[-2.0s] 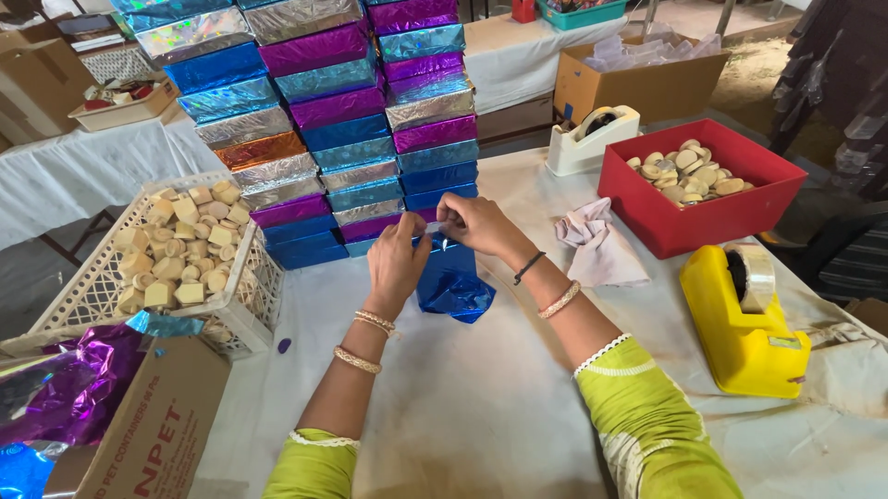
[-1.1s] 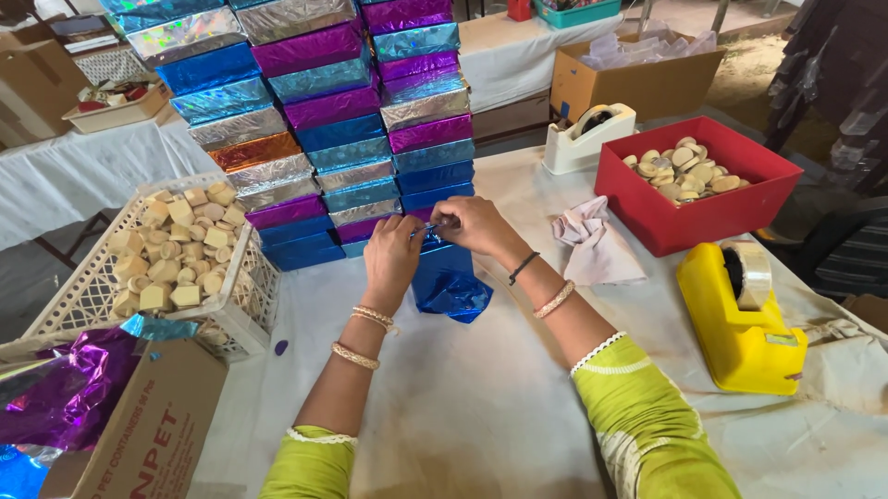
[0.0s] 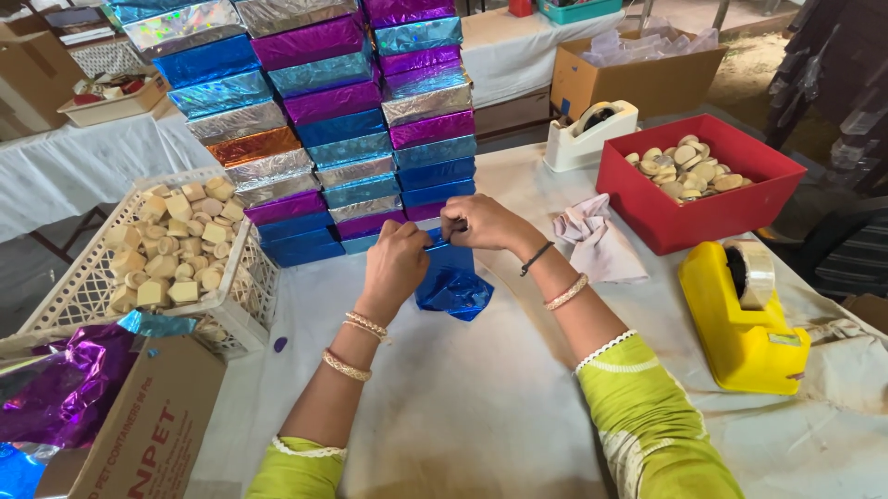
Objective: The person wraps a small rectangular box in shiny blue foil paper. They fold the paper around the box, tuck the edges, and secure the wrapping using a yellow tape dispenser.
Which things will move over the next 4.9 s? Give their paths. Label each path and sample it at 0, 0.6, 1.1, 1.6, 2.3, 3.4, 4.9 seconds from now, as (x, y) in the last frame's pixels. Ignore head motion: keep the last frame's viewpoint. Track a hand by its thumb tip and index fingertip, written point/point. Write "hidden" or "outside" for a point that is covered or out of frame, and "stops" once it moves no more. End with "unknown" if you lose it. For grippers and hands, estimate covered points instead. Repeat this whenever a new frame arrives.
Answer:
left hand: (420, 251)/(429, 245) (415, 258)/(425, 239) (429, 259)/(432, 239) stops
right hand: (455, 240)/(450, 237) (451, 251)/(446, 239) (447, 248)/(448, 236) (512, 238)/(525, 227) (803, 330)/(809, 329) (828, 349)/(828, 343) (821, 366)/(835, 368)

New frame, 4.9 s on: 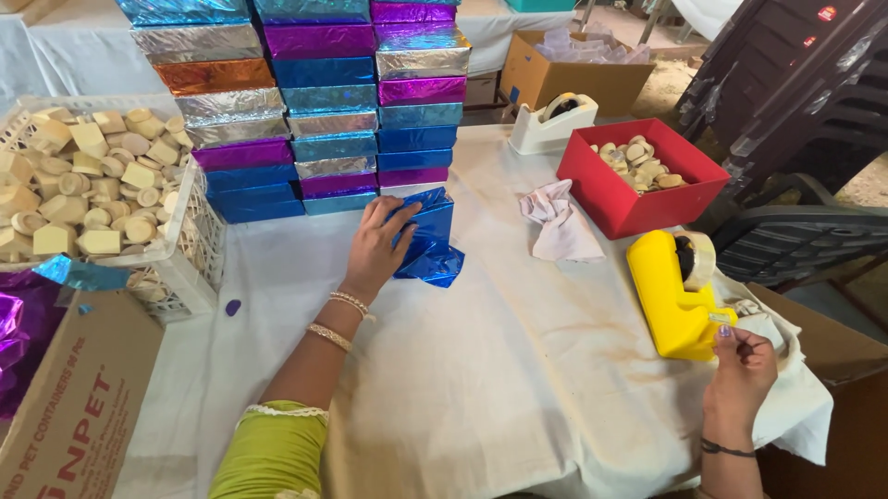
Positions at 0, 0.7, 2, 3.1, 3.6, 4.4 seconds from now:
small box wrapped in blue foil: (426, 233) (424, 234) (426, 238) (407, 212) (403, 194) (432, 231)
piece of clear tape: (723, 326) (713, 347) (428, 198) hidden hidden hidden
left hand: (414, 227)/(418, 206) (414, 227)/(414, 211) (419, 227)/(415, 214) (384, 203)/(360, 173) (367, 212)/(340, 194) (405, 227)/(383, 185)
right hand: (723, 329)/(731, 331) (706, 358)/(715, 358) (422, 205)/(434, 187) (471, 197)/(474, 192) (416, 219)/(414, 198) (439, 222)/(432, 189)

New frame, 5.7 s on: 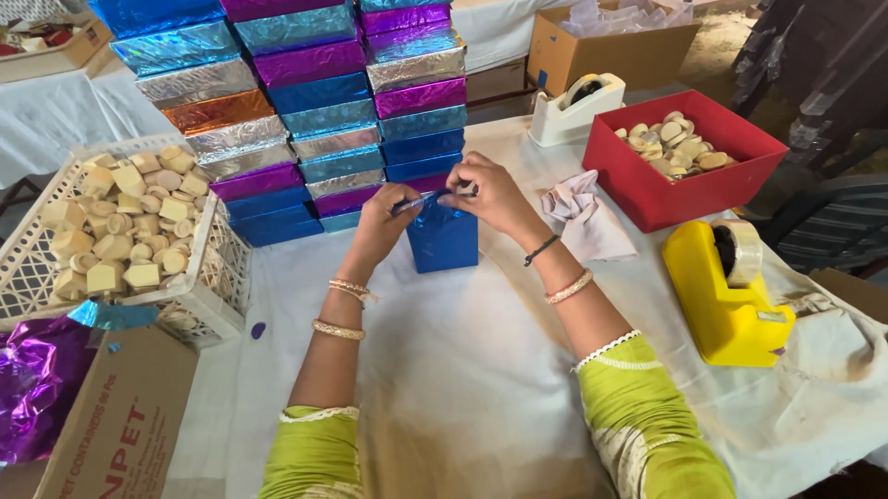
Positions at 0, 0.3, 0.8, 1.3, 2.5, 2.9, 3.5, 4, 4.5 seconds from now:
left hand: (418, 209)/(416, 200) (419, 205)/(415, 199) (434, 215)/(414, 172) (434, 218)/(414, 170) (431, 210)/(409, 170) (430, 205)/(408, 168) (420, 196)/(405, 168) stops
right hand: (440, 204)/(451, 189) (445, 222)/(450, 196) (460, 214)/(469, 198) (465, 186)/(468, 182) outside/(637, 476) outside/(632, 474) (446, 216)/(444, 169) (457, 201)/(452, 175) (445, 187)/(464, 156)

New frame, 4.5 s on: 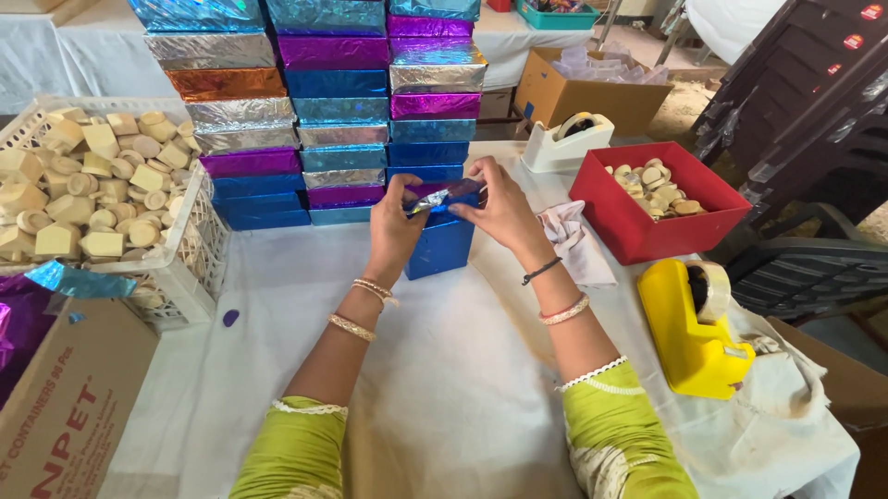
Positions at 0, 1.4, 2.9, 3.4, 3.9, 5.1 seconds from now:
left hand: (426, 208)/(416, 182) (441, 206)/(433, 180) (442, 192)/(432, 184) (423, 171)/(423, 162) (422, 227)/(391, 214) (415, 217)/(420, 213)
right hand: (453, 203)/(475, 175) (455, 201)/(471, 178) (452, 204)/(448, 193) (454, 215)/(443, 202) (451, 219)/(429, 219) (452, 221)/(434, 219)

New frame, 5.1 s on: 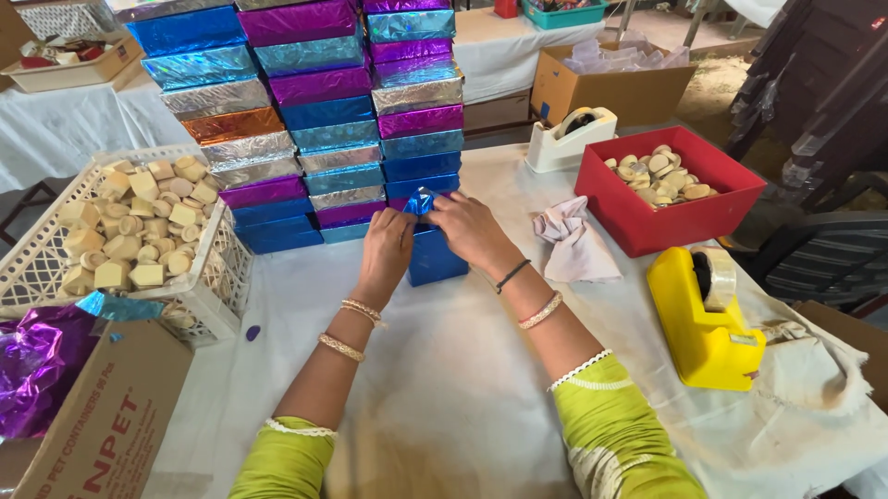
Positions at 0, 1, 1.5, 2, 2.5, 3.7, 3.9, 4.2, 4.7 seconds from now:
left hand: (409, 224)/(413, 220) (426, 232)/(421, 237) (428, 229)/(426, 226) (423, 230)/(428, 228) stops
right hand: (444, 226)/(427, 224) (446, 217)/(439, 200) (442, 211)/(440, 203) (446, 209)/(447, 188) (445, 210)/(444, 189) (446, 210)/(441, 192) (444, 209)/(432, 195) (444, 210)/(424, 194) (448, 191)/(445, 186)

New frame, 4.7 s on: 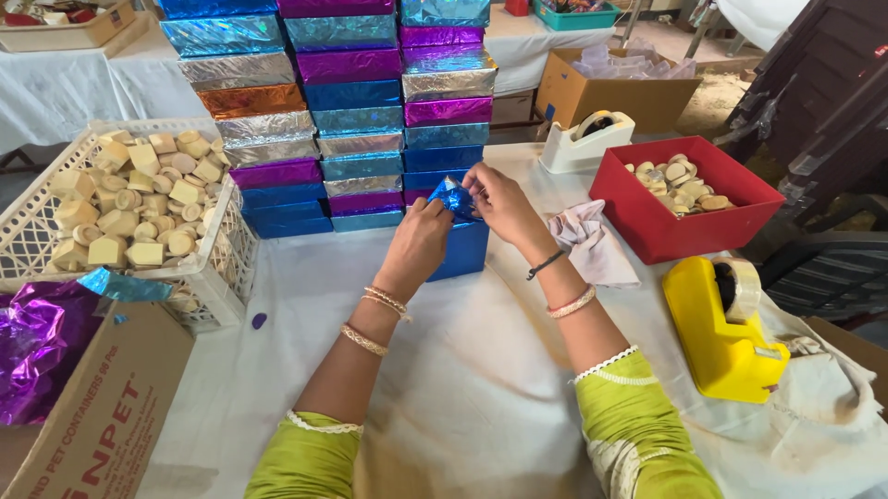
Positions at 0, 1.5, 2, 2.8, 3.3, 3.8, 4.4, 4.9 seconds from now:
left hand: (443, 228)/(449, 227) (442, 229)/(455, 211) (442, 230)/(472, 208) (443, 231)/(470, 209) (446, 229)/(468, 209) (447, 229)/(459, 210) (445, 228)/(475, 207) (445, 229)/(471, 216)
right hand: (472, 189)/(470, 184) (473, 216)/(476, 197) (477, 204)/(475, 184) (480, 204)/(474, 187) (475, 205)/(469, 190) (476, 206)/(466, 195) (484, 203)/(473, 176) (496, 170)/(498, 163)

